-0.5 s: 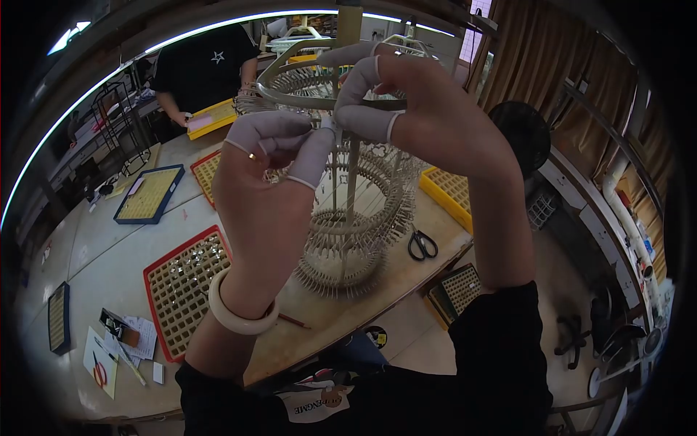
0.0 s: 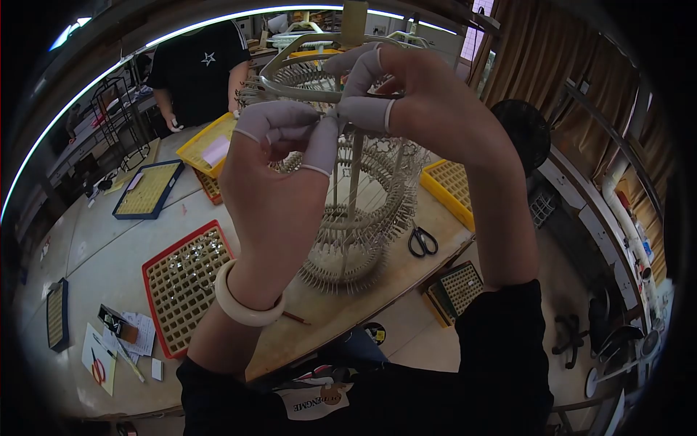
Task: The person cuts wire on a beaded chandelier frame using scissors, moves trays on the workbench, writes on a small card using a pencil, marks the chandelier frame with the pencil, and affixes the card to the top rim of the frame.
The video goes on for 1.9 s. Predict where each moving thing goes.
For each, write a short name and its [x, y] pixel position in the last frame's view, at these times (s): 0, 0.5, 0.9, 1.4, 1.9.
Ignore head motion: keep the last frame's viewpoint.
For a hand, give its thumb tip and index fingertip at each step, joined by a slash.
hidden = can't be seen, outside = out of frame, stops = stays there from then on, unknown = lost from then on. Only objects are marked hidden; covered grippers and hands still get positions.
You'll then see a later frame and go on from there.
left hand: [325, 125]/[308, 109] [309, 124]/[314, 101] [323, 129]/[321, 110] [325, 132]/[325, 109] [327, 124]/[324, 104]

